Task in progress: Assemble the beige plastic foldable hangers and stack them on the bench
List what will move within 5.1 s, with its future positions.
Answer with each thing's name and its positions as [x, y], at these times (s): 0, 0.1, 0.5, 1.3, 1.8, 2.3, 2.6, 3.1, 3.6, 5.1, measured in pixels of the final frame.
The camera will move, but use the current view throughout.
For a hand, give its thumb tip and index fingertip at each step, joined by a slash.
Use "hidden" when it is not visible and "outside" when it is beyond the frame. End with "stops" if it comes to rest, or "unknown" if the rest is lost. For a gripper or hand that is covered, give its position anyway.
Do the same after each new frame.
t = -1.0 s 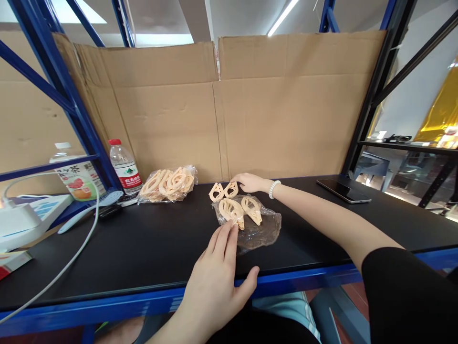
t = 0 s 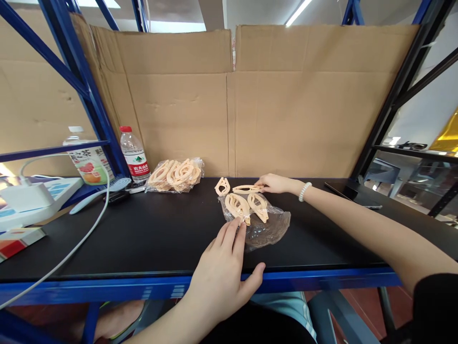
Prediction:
beige folded plastic hanger: [248, 189] [257, 190] [268, 193] [299, 243] [297, 243] [267, 245] [260, 206] stops
beige folded plastic hanger: [223, 186] [223, 186] [223, 186] [223, 186] [223, 186] [223, 186] [223, 186] [223, 186] hidden [272, 247]
left hand: [259, 262]/[247, 224] [259, 263]/[248, 224] [251, 260]/[244, 226] [251, 243]/[251, 231] [252, 243]/[251, 228] [242, 236]/[253, 216] [240, 237]/[249, 213] [242, 241]/[250, 218] [245, 247]/[252, 224] [245, 245]/[249, 212]
right hand: [260, 191]/[256, 192] [267, 194]/[266, 196] [286, 205]/[274, 203] [313, 287]/[296, 272] [329, 299]/[295, 276] [305, 307]/[277, 298] [261, 224]/[257, 225] [234, 180]/[231, 185] unknown

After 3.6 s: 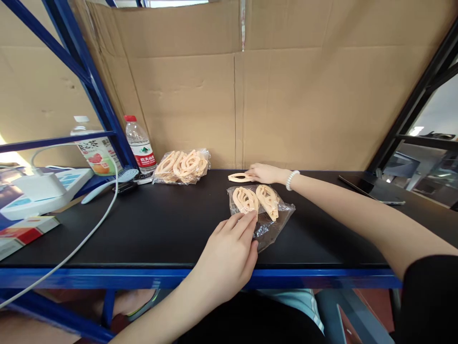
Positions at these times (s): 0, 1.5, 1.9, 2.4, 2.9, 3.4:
beige folded plastic hanger: hidden [286, 243] [256, 194] [253, 193] hidden hidden
clear plastic hanger bag: [261, 212] [263, 207] [254, 201] [254, 206] [261, 209] [258, 210]
left hand: [255, 241]/[262, 218] [255, 239]/[260, 205] [252, 237]/[257, 204] [252, 238]/[259, 205] [235, 234]/[237, 214] [227, 227]/[229, 237]

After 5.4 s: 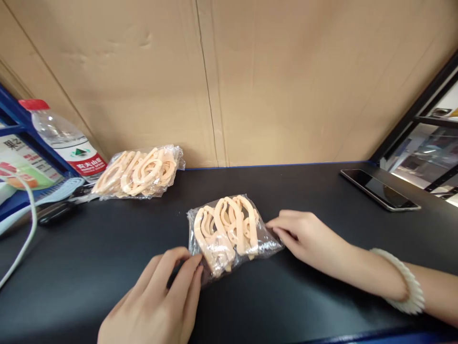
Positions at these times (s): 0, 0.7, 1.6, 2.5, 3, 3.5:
clear plastic hanger bag: [230, 235] [224, 254] [295, 216] [310, 180] [308, 177] [306, 174]
left hand: [194, 277]/[197, 263] outside/[202, 277] [271, 242]/[271, 234] [284, 164]/[277, 160] [250, 201]/[266, 190] [177, 222]/[193, 211]
right hand: [279, 224]/[270, 235] [275, 319]/[257, 243] [338, 247]/[315, 224] [313, 155]/[316, 154] unknown

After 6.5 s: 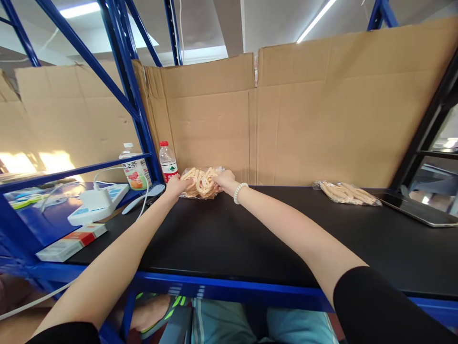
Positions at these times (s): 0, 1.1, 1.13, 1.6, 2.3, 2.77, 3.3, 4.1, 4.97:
clear plastic hanger bag: [200, 183] [271, 214] [271, 214] [265, 221] [277, 227] [282, 221] [289, 213] [271, 198] [283, 181]
left hand: [195, 182]/[190, 180] [239, 216]/[257, 205] [240, 216]/[256, 206] [244, 200]/[244, 205] [262, 208]/[258, 209] [254, 198]/[252, 206] [259, 201]/[255, 205] [264, 191]/[262, 188] [277, 160]/[274, 154]
right hand: [210, 180]/[213, 176] [290, 204]/[284, 208] [289, 203]/[284, 209] [303, 224]/[305, 238] [314, 221]/[306, 229] [312, 212]/[285, 203] [258, 241]/[261, 232] [274, 207]/[276, 211] [288, 156]/[286, 162]

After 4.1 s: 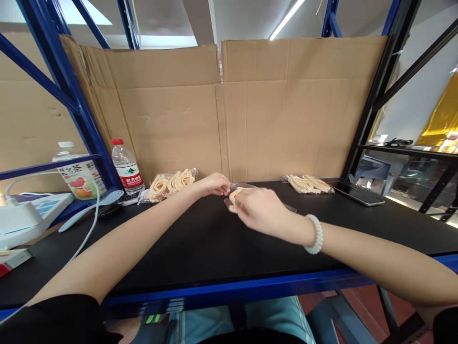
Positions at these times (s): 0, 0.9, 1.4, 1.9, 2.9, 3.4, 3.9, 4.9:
clear plastic hanger bag: [238, 196] [250, 179] [246, 176] [236, 155] [173, 175] stops
bunch of beige folded hangers: hidden [272, 204] [272, 204] [272, 204] [272, 204] [272, 204] [267, 202] [247, 185]
beige foldable plastic hanger: hidden hidden [249, 190] [244, 206] [244, 206] [244, 206] [244, 201] [229, 182]
left hand: [233, 190]/[230, 187] [246, 158]/[243, 152] [246, 150]/[244, 145] unknown
right hand: [239, 205]/[242, 209] [251, 154]/[250, 159] [252, 142]/[250, 147] [238, 137]/[239, 146] unknown

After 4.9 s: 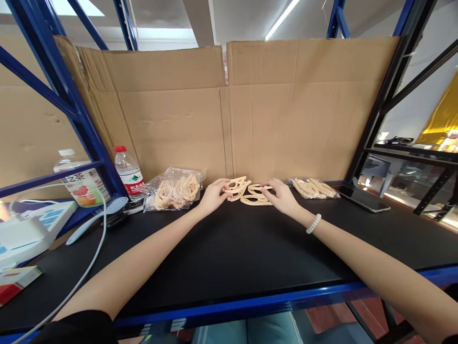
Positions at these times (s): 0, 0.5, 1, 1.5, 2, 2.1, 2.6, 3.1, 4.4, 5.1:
beige foldable plastic hanger: [235, 188] [247, 218] [242, 213] [236, 210] [236, 213] [237, 217] [226, 219] [222, 222] stops
left hand: [233, 194]/[229, 194] [243, 232]/[236, 231] [234, 217]/[229, 217] [226, 215]/[224, 213] [232, 220]/[229, 209] [235, 226]/[234, 209] [249, 240]/[257, 231] [247, 237]/[243, 237] [246, 238]/[243, 242] [244, 237]/[238, 240]
right hand: [262, 188]/[260, 189] [256, 221]/[260, 223] [262, 227]/[267, 217] [274, 190]/[278, 191] [266, 226]/[269, 227] [266, 230]/[271, 230] [255, 233]/[262, 232] [250, 237]/[257, 235] [251, 242]/[264, 249] [265, 215]/[273, 221]

